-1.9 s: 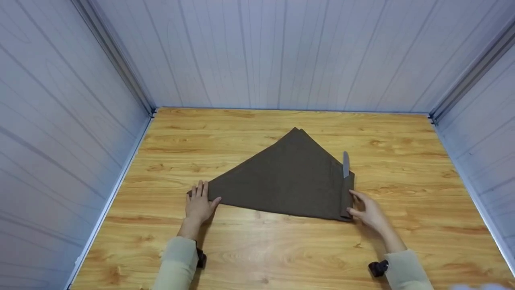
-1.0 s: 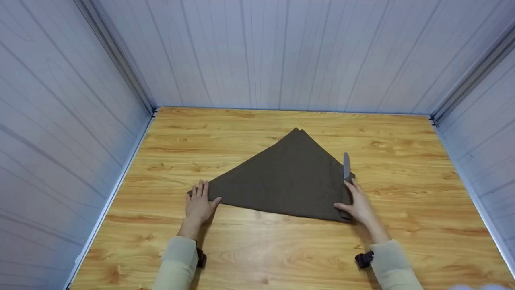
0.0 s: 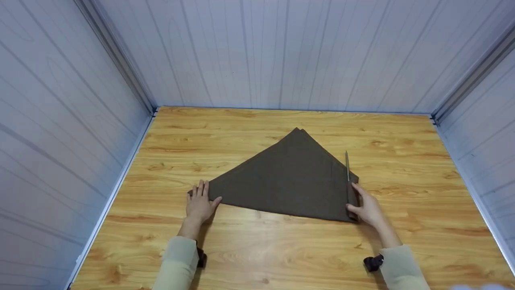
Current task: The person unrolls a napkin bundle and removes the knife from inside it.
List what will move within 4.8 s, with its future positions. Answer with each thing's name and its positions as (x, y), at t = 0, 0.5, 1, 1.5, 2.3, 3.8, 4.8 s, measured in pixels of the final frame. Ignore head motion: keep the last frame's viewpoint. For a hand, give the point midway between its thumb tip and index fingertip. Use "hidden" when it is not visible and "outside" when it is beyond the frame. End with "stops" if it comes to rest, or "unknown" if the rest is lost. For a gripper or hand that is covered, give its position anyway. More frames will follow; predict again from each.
silver table knife: (348, 174) (353, 176) (355, 178) (355, 178) (357, 179) (368, 183) (368, 182)
right hand: (348, 192) (356, 195) (363, 199) (353, 196) (358, 199) (376, 205) (365, 200)

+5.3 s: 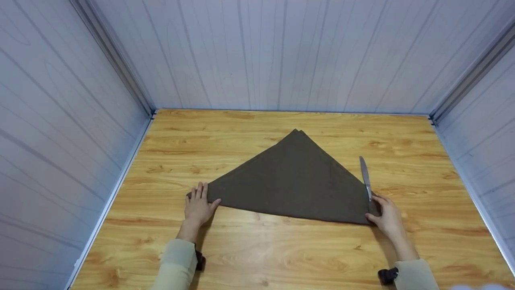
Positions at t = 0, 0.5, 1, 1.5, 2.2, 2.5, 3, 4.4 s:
silver table knife: (367, 184) (370, 184) (372, 186) (376, 188) (377, 189) (377, 190) (377, 189) (384, 190)
right hand: (368, 204) (374, 205) (378, 206) (384, 209) (387, 210) (385, 208) (377, 207) (392, 211)

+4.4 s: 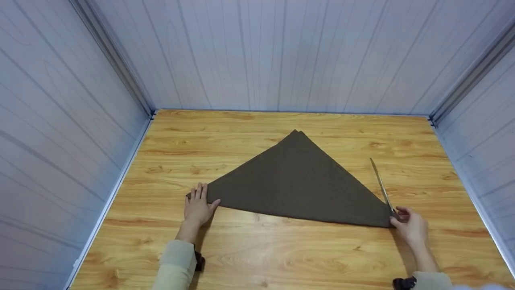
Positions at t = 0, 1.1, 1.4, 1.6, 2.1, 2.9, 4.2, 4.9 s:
right hand: (392, 212) (396, 214) (400, 215) (403, 216) (409, 218) (401, 204) (386, 196) (386, 201)

